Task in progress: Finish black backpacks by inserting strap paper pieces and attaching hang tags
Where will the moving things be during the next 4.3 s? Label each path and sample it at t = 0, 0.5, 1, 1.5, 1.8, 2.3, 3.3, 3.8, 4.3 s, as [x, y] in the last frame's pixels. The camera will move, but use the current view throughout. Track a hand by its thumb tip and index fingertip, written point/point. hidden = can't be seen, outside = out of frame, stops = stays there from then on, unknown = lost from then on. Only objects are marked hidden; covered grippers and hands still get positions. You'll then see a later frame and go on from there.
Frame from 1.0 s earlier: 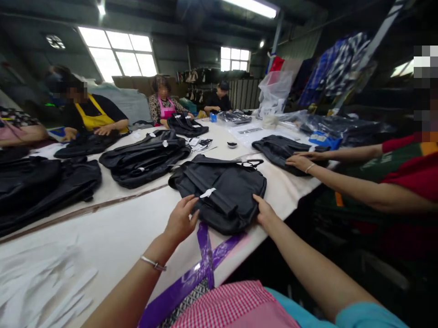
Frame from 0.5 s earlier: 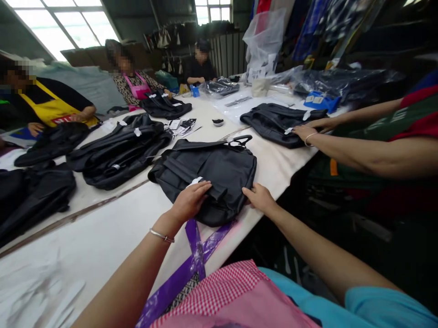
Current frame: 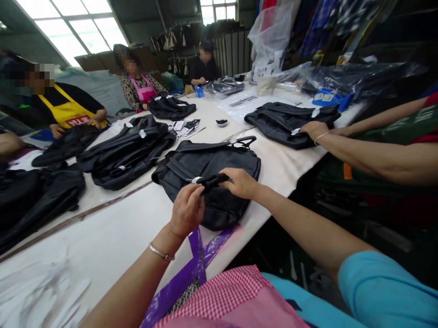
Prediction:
black backpack: [209, 182] [206, 184] [207, 182] [204, 181] [206, 180] [207, 182] [206, 184] [209, 188] [216, 189]
left hand: [203, 203]/[209, 188] [218, 204]/[216, 189] [205, 209]/[205, 209] [204, 213]/[213, 199] [208, 185]/[212, 184] [227, 155]/[229, 139] [232, 161]/[236, 152] [229, 166]/[229, 152] [162, 173]/[159, 177]
right hand: [221, 185]/[217, 180] [219, 169]/[218, 167] [222, 214]/[224, 210] [224, 211]/[218, 207] [248, 144]/[256, 129] [248, 148]/[249, 141] [249, 160]/[247, 152] [236, 167]/[235, 155] [237, 157]/[242, 149]

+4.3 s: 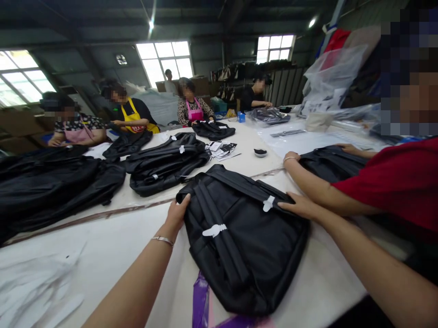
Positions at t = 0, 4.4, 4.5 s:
black backpack: [243, 235] [283, 222] [283, 222]
right hand: [278, 201]/[284, 192] [212, 256]/[195, 266] [222, 256]/[203, 264]

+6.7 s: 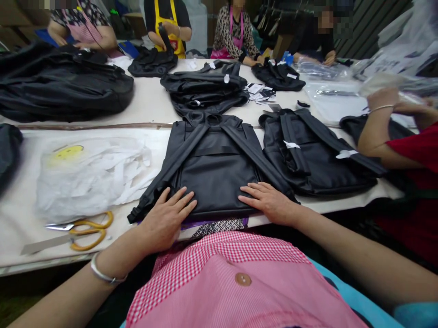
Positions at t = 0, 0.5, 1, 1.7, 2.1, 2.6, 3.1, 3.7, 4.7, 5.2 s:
black backpack: [214, 168] [214, 168] [214, 175] [212, 176] [205, 179] [205, 185] [212, 182] [211, 177] stops
left hand: [182, 222]/[201, 206] [195, 216]/[216, 202] [195, 224]/[209, 210] [146, 199]/[144, 200] [150, 80]/[149, 100] [164, 123]/[164, 132] [173, 173]/[163, 186] [165, 200]/[159, 216] [197, 150]/[197, 147] [177, 162]/[180, 159]
right hand: [261, 209]/[240, 199] [251, 206]/[230, 196] [259, 217]/[239, 207] [212, 219]/[199, 204] [209, 185]/[201, 176] [179, 98]/[173, 108] [202, 95]/[189, 103] [203, 124]/[197, 126] [197, 105]/[189, 112] [194, 108]/[192, 112]

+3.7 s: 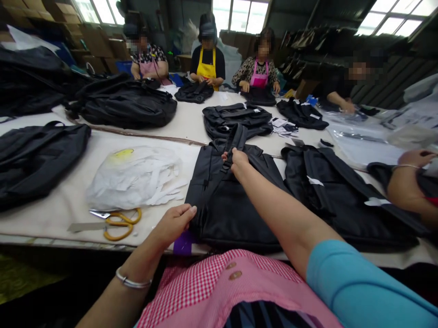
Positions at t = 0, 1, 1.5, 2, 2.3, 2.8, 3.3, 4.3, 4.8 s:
black backpack: [236, 196] [243, 198] [242, 197] [241, 196] [239, 196] [245, 194] [244, 193] [225, 193] [227, 193]
left hand: [197, 208]/[189, 222] [234, 171]/[232, 168] [216, 177]/[215, 174] [212, 135]/[210, 144] [198, 167]/[195, 174] [196, 203]/[195, 196] [205, 191]/[211, 198] [211, 198]/[212, 199] [208, 195]/[210, 197]
right hand: [234, 148]/[229, 148] [238, 135]/[231, 139] [235, 136]/[233, 139] [192, 190]/[194, 180] [211, 184]/[209, 178] [214, 187]/[211, 162] [215, 181]/[207, 180] [190, 182]/[181, 182] [177, 181]/[173, 182]

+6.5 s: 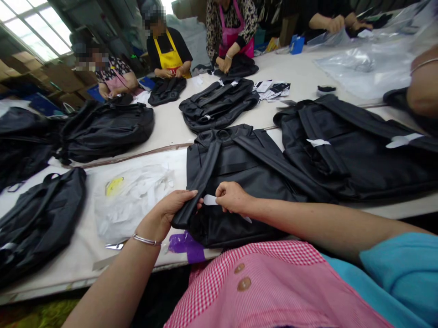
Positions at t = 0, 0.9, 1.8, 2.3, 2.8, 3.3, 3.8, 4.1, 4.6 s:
black backpack: [240, 187] [232, 190] [230, 187] [231, 197] [218, 174] [230, 197] [231, 195] stops
white paper strap strip: [222, 203] [210, 205] [193, 197] [194, 198] [187, 194] [194, 196] [195, 200] [196, 198] [199, 200]
left hand: [199, 194]/[200, 200] [202, 197]/[195, 189] [193, 196]/[198, 207] [200, 202]/[202, 208] unknown
right hand: [219, 202]/[216, 199] [201, 193]/[205, 191] [207, 201]/[208, 198] [197, 199]/[196, 203] [191, 196]/[187, 197] [195, 196]/[194, 200] [197, 200]/[191, 196] [199, 196]/[192, 191] [195, 198]/[192, 198]

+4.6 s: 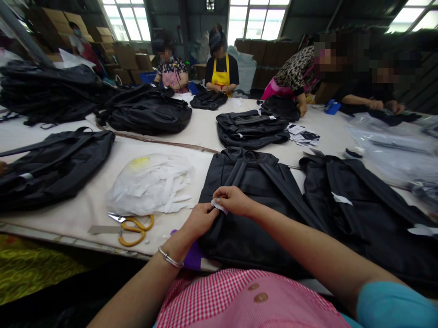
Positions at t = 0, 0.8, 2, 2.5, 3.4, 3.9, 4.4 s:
black backpack: [252, 211] [251, 213] [256, 216] [257, 210] [256, 216] [246, 195] [248, 196]
left hand: [220, 208]/[221, 216] [219, 210]/[220, 217] [215, 197]/[215, 211] [224, 202]/[217, 214] [226, 200]/[220, 211] unknown
right hand: [216, 202]/[213, 202] [207, 194]/[209, 196] [227, 206]/[230, 215] [224, 203]/[227, 213] [224, 205]/[229, 214] [221, 210]/[219, 210] [225, 199]/[222, 212]

